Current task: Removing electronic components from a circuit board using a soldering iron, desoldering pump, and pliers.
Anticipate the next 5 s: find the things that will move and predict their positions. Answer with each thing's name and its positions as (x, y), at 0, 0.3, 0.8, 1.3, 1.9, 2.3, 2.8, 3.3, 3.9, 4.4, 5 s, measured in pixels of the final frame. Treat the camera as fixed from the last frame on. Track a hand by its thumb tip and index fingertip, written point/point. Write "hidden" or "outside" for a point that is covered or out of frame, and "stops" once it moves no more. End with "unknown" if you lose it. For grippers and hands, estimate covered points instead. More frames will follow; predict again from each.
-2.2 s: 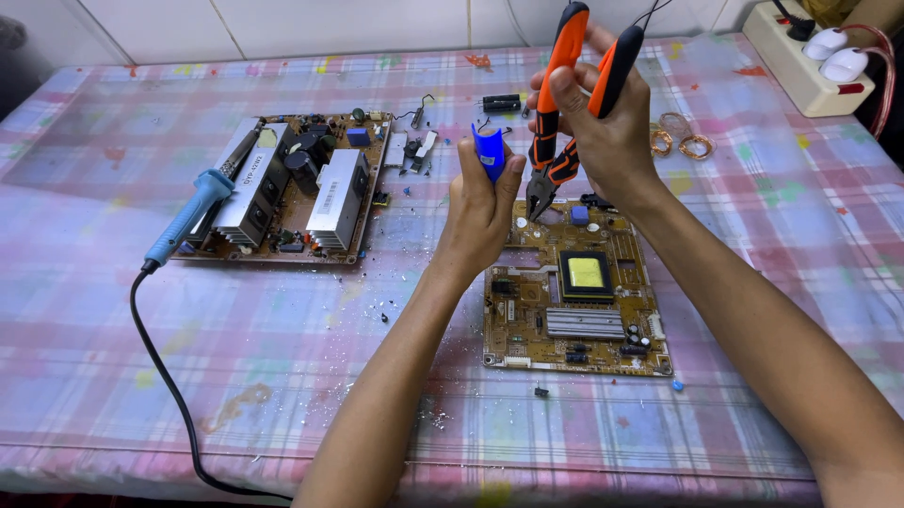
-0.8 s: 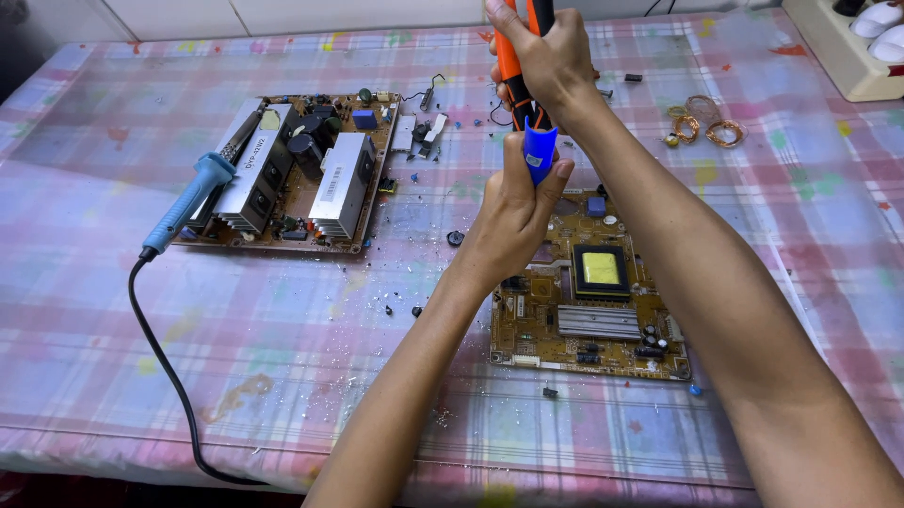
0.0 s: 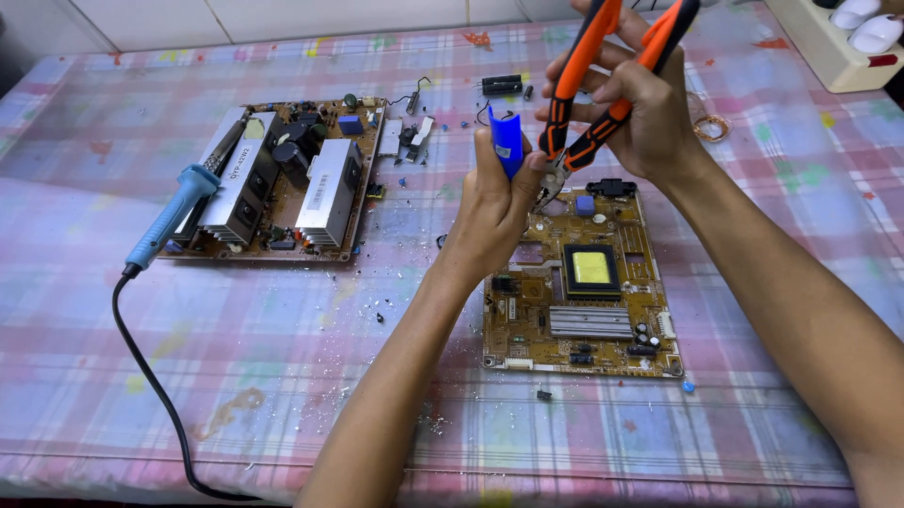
orange and black pliers: (579, 124) (572, 127) (579, 128) (533, 117) (587, 109) (615, 124) (601, 130) (603, 132) (588, 124) (591, 121) (563, 124)
blue desoldering pump: (510, 159) (509, 161) (507, 159) (503, 159) (498, 159) (492, 156) (492, 157) (491, 158) (492, 154) stops
left hand: (537, 155)/(528, 165) (536, 156)/(517, 154) (532, 153)/(521, 157) (528, 154)/(514, 158) (525, 153)/(522, 161) (518, 150)/(509, 146) (519, 148)/(509, 148) (517, 150)/(508, 146) (519, 148)/(509, 146) (519, 147)/(511, 145) (519, 147)/(503, 150)
right hand: (604, 99)/(571, 10) (579, 90)/(542, 16) (598, 100)/(564, 76) (503, 14)/(496, 62) (622, 0)/(584, 49) (635, 87)/(642, 31) (619, 88)/(642, 52) (614, 60)/(611, 53) (593, 72)/(591, 54) (599, 56)/(596, 50) (561, 41)/(585, 49)

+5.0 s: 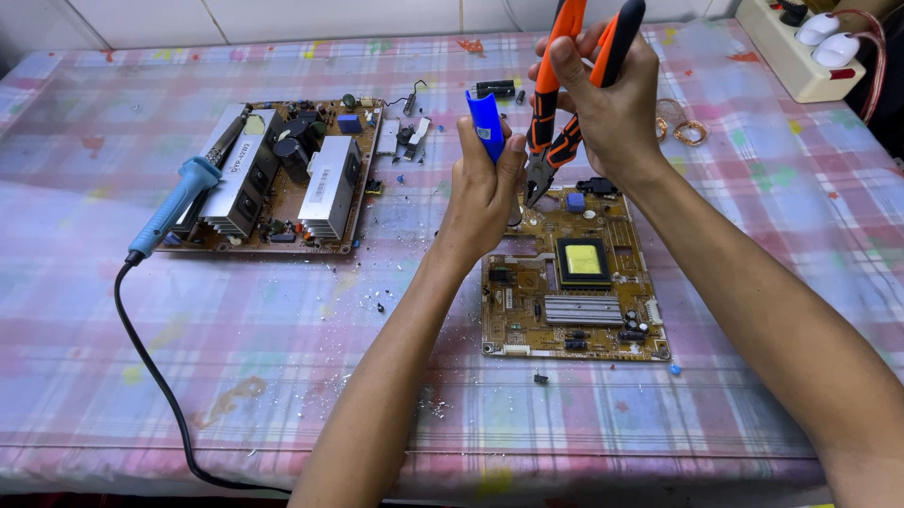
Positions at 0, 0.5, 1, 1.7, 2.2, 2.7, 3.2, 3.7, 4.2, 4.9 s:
orange and black pliers: (559, 120) (576, 137) (525, 110) (513, 102) (587, 124) (632, 129) (682, 145) (741, 151) (702, 160) (671, 176)
blue desoldering pump: (492, 143) (489, 146) (488, 145) (483, 139) (486, 138) (485, 144) (480, 151) (486, 154) (497, 160) (532, 181)
left hand: (519, 140)/(503, 144) (512, 140)/(504, 140) (512, 137)/(497, 144) (508, 133)/(493, 138) (511, 131)/(503, 134) (509, 136)/(502, 138) (505, 138)/(490, 135) (512, 140)/(495, 142) (523, 149)/(509, 150) (566, 166)/(547, 172)
right hand: (559, 42)/(579, 51) (582, 57)/(579, 70) (487, 10)/(494, 56) (482, 12)/(481, 52) (595, 100)/(576, 43) (655, 90)/(657, 41) (706, 112)/(808, 25) (777, 105)/(838, 81) (722, 116)/(762, 61) (690, 132)/(697, 107)

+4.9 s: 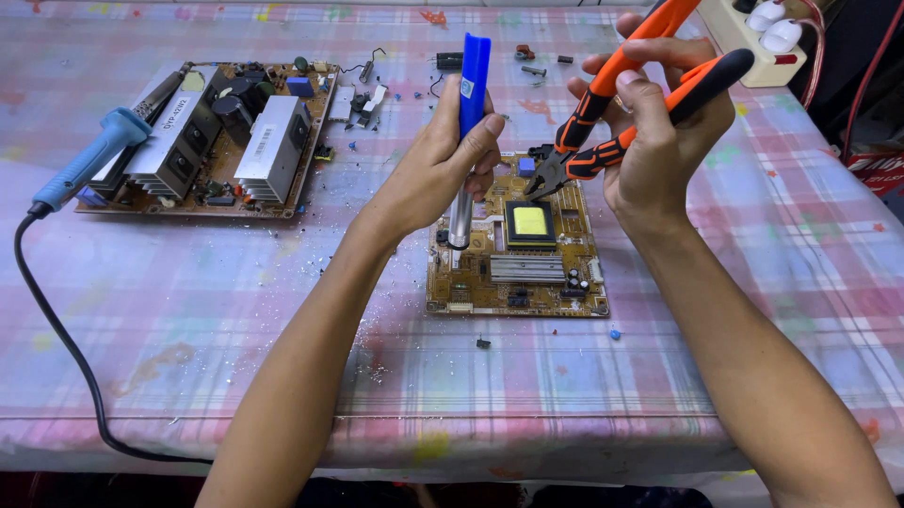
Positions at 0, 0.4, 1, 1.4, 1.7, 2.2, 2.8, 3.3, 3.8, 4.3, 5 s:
orange and black pliers: (605, 130) (605, 125) (509, 187) (478, 185) (457, 186) (463, 157) (490, 143) (538, 147) (468, 147) (464, 155) (445, 145)
blue desoldering pump: (469, 134) (445, 115) (377, 94) (351, 170) (366, 175) (370, 174) (391, 140) (387, 149) (386, 150) (379, 153) (386, 158)
circuit board with yellow transformer: (517, 236) (514, 222) (502, 224) (490, 204) stops
left hand: (502, 118)/(485, 127) (473, 99)/(458, 108) (402, 74)/(402, 80) (375, 153)/(374, 160) (390, 158)/(388, 165) (392, 156)/(389, 163) (412, 124)/(410, 133) (409, 136)/(407, 140) (409, 138)/(403, 141) (399, 143)/(398, 142) (407, 149)/(408, 147)
right hand: (622, 83)/(627, 56) (630, 85)/(634, 51) (523, 126)/(525, 20) (474, 140)/(470, 35) (452, 129)/(436, 28) (463, 78)/outside (503, 46)/outside (584, 55)/(583, 31) (435, 102)/(443, 70) (450, 91)/(441, 117) (438, 96)/(433, 117)

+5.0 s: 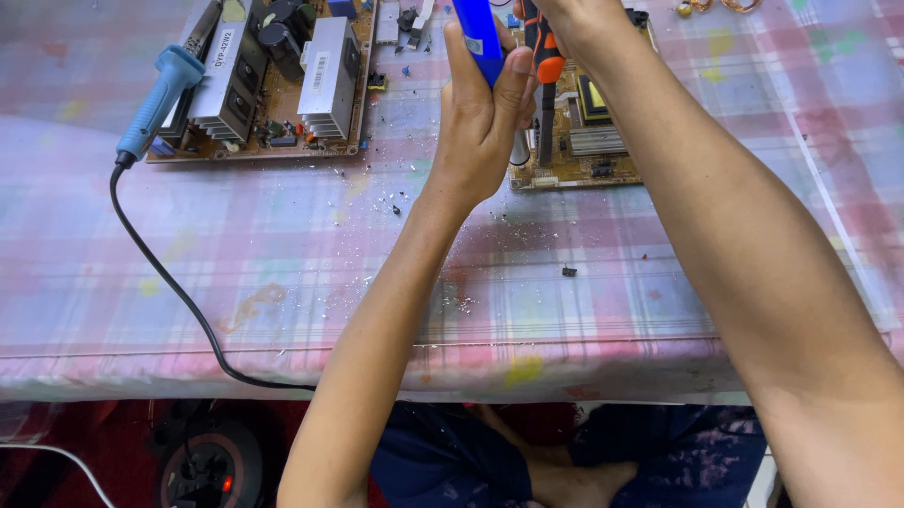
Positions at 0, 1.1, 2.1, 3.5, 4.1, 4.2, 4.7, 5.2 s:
orange and black pliers: (544, 49) (584, 67) (571, 66) (611, 49) (618, 48) (615, 55) (595, 55) (561, 53)
left hand: (521, 52)/(514, 53) (507, 47)/(494, 48) (503, 44)/(494, 48) (512, 46)/(499, 47) (504, 44)/(496, 47) (506, 45)/(494, 49) (508, 44)/(496, 51) (520, 43)/(506, 44)
right hand: outside/(531, 15) outside outside outside outside outside outside outside

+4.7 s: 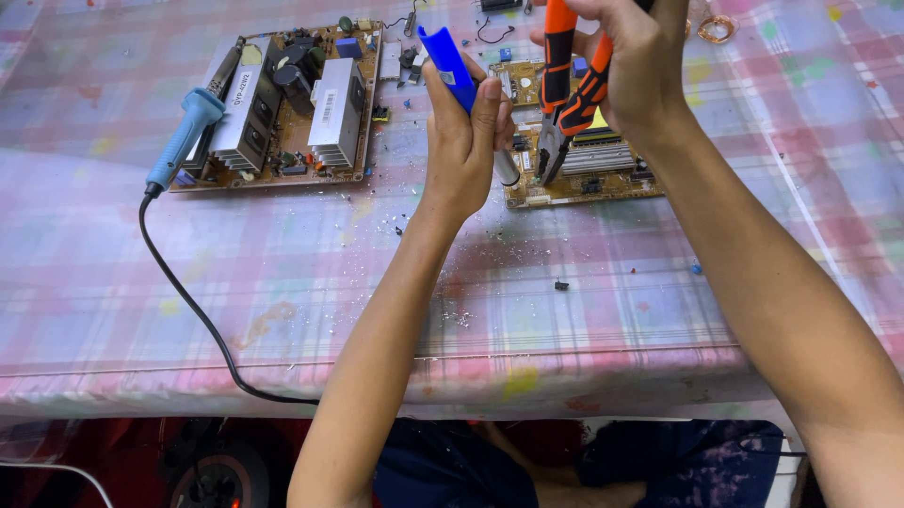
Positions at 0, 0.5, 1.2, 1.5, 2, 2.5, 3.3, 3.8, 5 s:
orange and black pliers: (571, 87) (537, 87) (591, 79) (617, 76) (643, 66) (652, 49) (632, 53) (623, 71) (549, 68)
blue desoldering pump: (466, 97) (474, 97) (467, 93) (465, 94) (464, 90) (454, 96) (495, 112) (488, 108) (459, 89)
left hand: (490, 81)/(481, 86) (500, 80)/(490, 81) (494, 78)/(485, 78) (491, 78)/(485, 78) (488, 73)/(485, 78) (471, 74)/(475, 83) (522, 99)/(511, 93) (512, 94)/(502, 89) (483, 72)/(474, 79)
right hand: (576, 1)/outside outside/(496, 20) outside outside outside outside outside outside outside

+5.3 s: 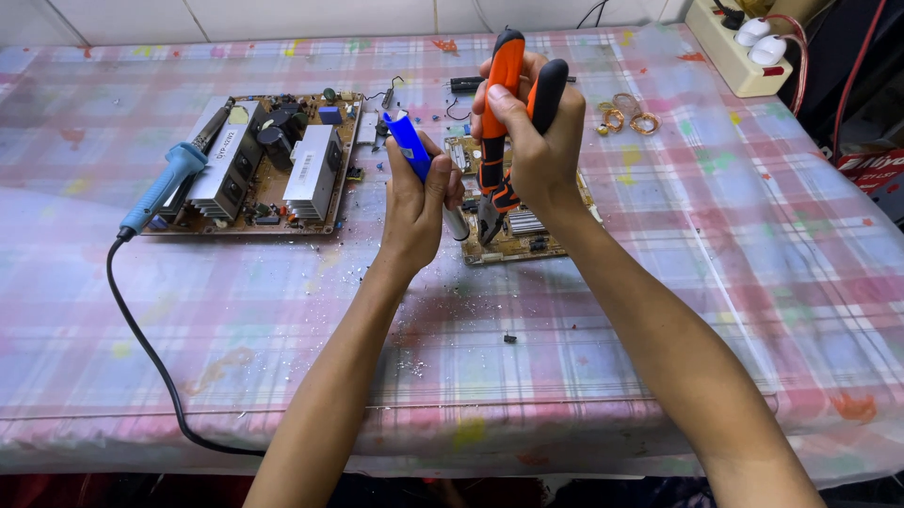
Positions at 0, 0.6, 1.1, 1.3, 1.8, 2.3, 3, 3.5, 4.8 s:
orange and black pliers: (500, 158) (516, 161) (530, 158) (561, 148) (592, 136) (597, 143) (606, 134) (602, 138) (558, 166)
blue desoldering pump: (422, 168) (430, 170) (421, 170) (418, 168) (419, 171) (441, 175) (461, 165) (469, 176) (461, 176)
left hand: (441, 155)/(439, 160) (451, 159)/(444, 163) (440, 157)/(434, 163) (438, 156)/(435, 161) (441, 157)/(432, 154) (465, 166)/(450, 164) (485, 161)/(464, 158) (489, 170)/(475, 164) (481, 169)/(470, 167)
right hand: (495, 87)/(481, 78) (532, 63)/(513, 70) (543, 74)/(535, 32) (592, 55)/(600, 2) (645, 46)/(650, 16) (630, 44)/(611, 58) (629, 39)/(631, 25) (627, 38)/(610, 38) (542, 139)/(516, 33)

